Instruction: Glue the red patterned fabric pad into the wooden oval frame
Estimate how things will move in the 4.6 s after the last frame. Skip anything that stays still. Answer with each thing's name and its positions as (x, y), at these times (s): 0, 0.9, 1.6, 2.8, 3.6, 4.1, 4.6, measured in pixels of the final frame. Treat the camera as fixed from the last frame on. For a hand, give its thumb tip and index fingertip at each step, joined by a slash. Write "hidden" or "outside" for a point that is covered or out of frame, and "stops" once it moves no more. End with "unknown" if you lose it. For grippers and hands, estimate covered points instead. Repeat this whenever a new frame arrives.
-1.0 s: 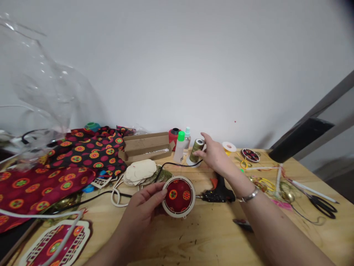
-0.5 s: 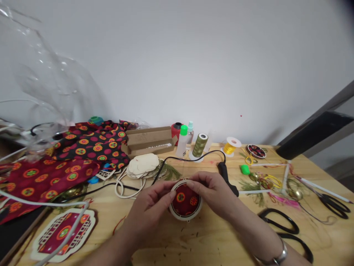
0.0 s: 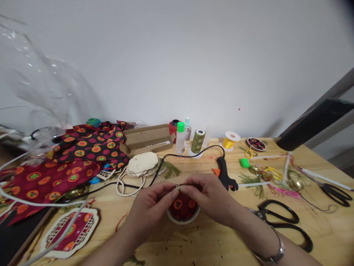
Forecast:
red patterned fabric pad on round wooden backing: (183, 205) (178, 201) (175, 191) (178, 181) (179, 181) (176, 187) (176, 191)
left hand: (181, 191)/(186, 184) (177, 189)/(177, 174) (173, 184)/(172, 175) (172, 181)/(172, 172) (171, 181)/(172, 172) (172, 184)/(173, 177) (168, 181)/(171, 177)
right hand: (183, 188)/(184, 200) (185, 188)/(180, 191) (185, 186)/(181, 184) (193, 169)/(189, 168) (190, 178)/(186, 177) (188, 184)/(182, 183) (187, 182)/(181, 183)

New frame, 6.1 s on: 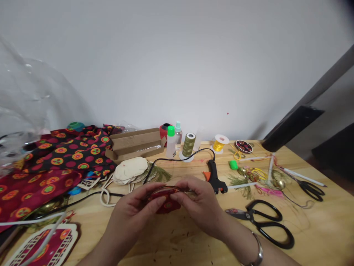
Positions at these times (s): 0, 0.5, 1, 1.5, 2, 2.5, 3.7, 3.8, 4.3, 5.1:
red patterned fabric pad on round wooden backing: (165, 200) (165, 204) (168, 192) (171, 200) (175, 219) (171, 205) (174, 200) (173, 211) (173, 247) (173, 244)
left hand: (163, 195)/(164, 185) (159, 187)/(165, 187) (162, 192)/(166, 181) (167, 195)/(170, 183) (174, 209)/(179, 197) (166, 197)/(170, 191) (152, 182)/(159, 184) (143, 176)/(148, 177) (131, 190)/(134, 193) (107, 185)/(111, 186)
right hand: (173, 194)/(170, 195) (174, 189)/(170, 192) (178, 179)/(176, 186) (175, 184)/(177, 187) (174, 192)/(175, 198) (199, 163)/(198, 183) (179, 184)/(178, 188) (177, 192)/(176, 200) (176, 220)/(178, 221) (182, 216)/(183, 226)

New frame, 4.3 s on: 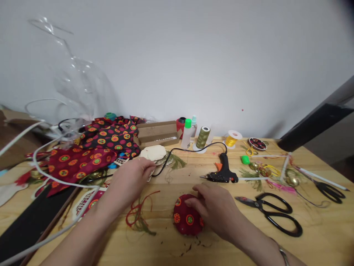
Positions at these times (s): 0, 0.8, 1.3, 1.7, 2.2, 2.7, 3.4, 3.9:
thin wooden oval ring frame: hidden (138, 169) (148, 158) (192, 195) (189, 212) (198, 191) (216, 235) (212, 186)
left hand: (155, 168)/(158, 171) (137, 162)/(139, 164) (140, 163)/(144, 161) (167, 209)/(182, 202) (156, 170)/(155, 172) (179, 174)/(181, 177) (162, 165)/(162, 163) (169, 176)/(166, 179)
right hand: (191, 195)/(193, 197) (197, 192)/(197, 200) (197, 189)/(197, 202) (198, 185)/(200, 194) (193, 196)/(202, 211) (202, 176)/(198, 175) (203, 216)/(197, 218) (207, 174)/(206, 174)

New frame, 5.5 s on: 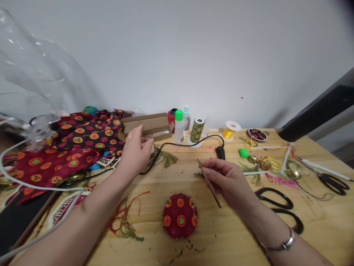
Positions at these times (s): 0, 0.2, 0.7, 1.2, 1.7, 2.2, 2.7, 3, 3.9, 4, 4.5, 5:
thin wooden oval ring frame: (209, 183) (208, 186) (186, 200) (168, 185) (162, 182) stops
black hot glue gun: (221, 154) (221, 154) (221, 154) (221, 154) (221, 154) (221, 154) (221, 154) (221, 154) (221, 154) (221, 154) (232, 162) (241, 128)
left hand: (153, 138)/(148, 125) (149, 140)/(150, 146) (166, 169)/(169, 173) (143, 158)/(145, 167) (146, 160)/(149, 166) (167, 185)/(165, 173) (166, 187)/(171, 181) (172, 202)/(176, 186) (165, 188)/(172, 178) (164, 187)/(172, 178) (162, 181)/(170, 177) (148, 167)/(145, 175)
right hand: (202, 169)/(201, 168) (201, 172)/(200, 171) (188, 186)/(189, 185) (177, 176)/(174, 172) (177, 165)/(175, 166) (182, 264)/(178, 189) (176, 246)/(177, 185) (232, 160)/(216, 155) (220, 163)/(211, 163) (222, 163)/(212, 163) (229, 167)/(215, 157) (238, 141)/(226, 131)

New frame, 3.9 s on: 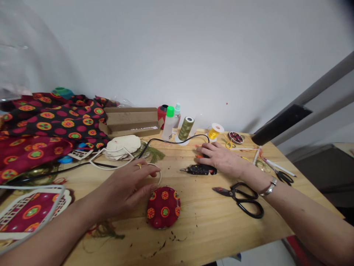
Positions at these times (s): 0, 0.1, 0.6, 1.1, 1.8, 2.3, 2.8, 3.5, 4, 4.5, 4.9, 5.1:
thin wooden oval ring frame: (148, 177) (148, 177) (148, 177) (148, 177) (148, 177) (148, 177) (147, 178) (143, 168) (138, 169) (157, 163) (156, 157) (153, 156)
black hot glue gun: (201, 168) (201, 168) (216, 159) (227, 129) (239, 149) (212, 163) (214, 163) (205, 172) (213, 163) (194, 184) (191, 189) (191, 189)
left hand: (151, 183)/(158, 174) (150, 183)/(158, 174) (149, 176)/(157, 173) (133, 162)/(129, 171) (131, 159)/(131, 160) (150, 179)/(153, 163) (142, 189)/(143, 196) (142, 178)/(145, 182) (150, 182)/(148, 187) (141, 173)/(145, 168) (137, 173)/(139, 158) (138, 168)/(138, 160)
right hand: (205, 161)/(197, 161) (207, 161)/(197, 161) (214, 163)/(203, 153) (224, 140)/(215, 131) (235, 158)/(226, 155) (200, 177)/(200, 176) (205, 173)/(201, 170) (196, 183)/(193, 180) (203, 170)/(200, 169) (187, 199)/(196, 195) (183, 199)/(197, 198) (181, 199)/(197, 198)

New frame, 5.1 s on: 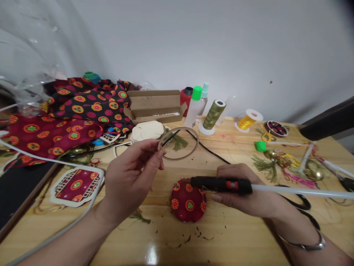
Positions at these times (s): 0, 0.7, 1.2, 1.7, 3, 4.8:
black hot glue gun: (220, 185) (216, 184) (216, 184) (225, 180) (237, 182) (249, 184)
right hand: (210, 196)/(228, 196) (207, 196)/(224, 195) (207, 195)/(224, 195) (214, 192)/(232, 193) (232, 194)/(240, 194) (253, 197)/(247, 193)

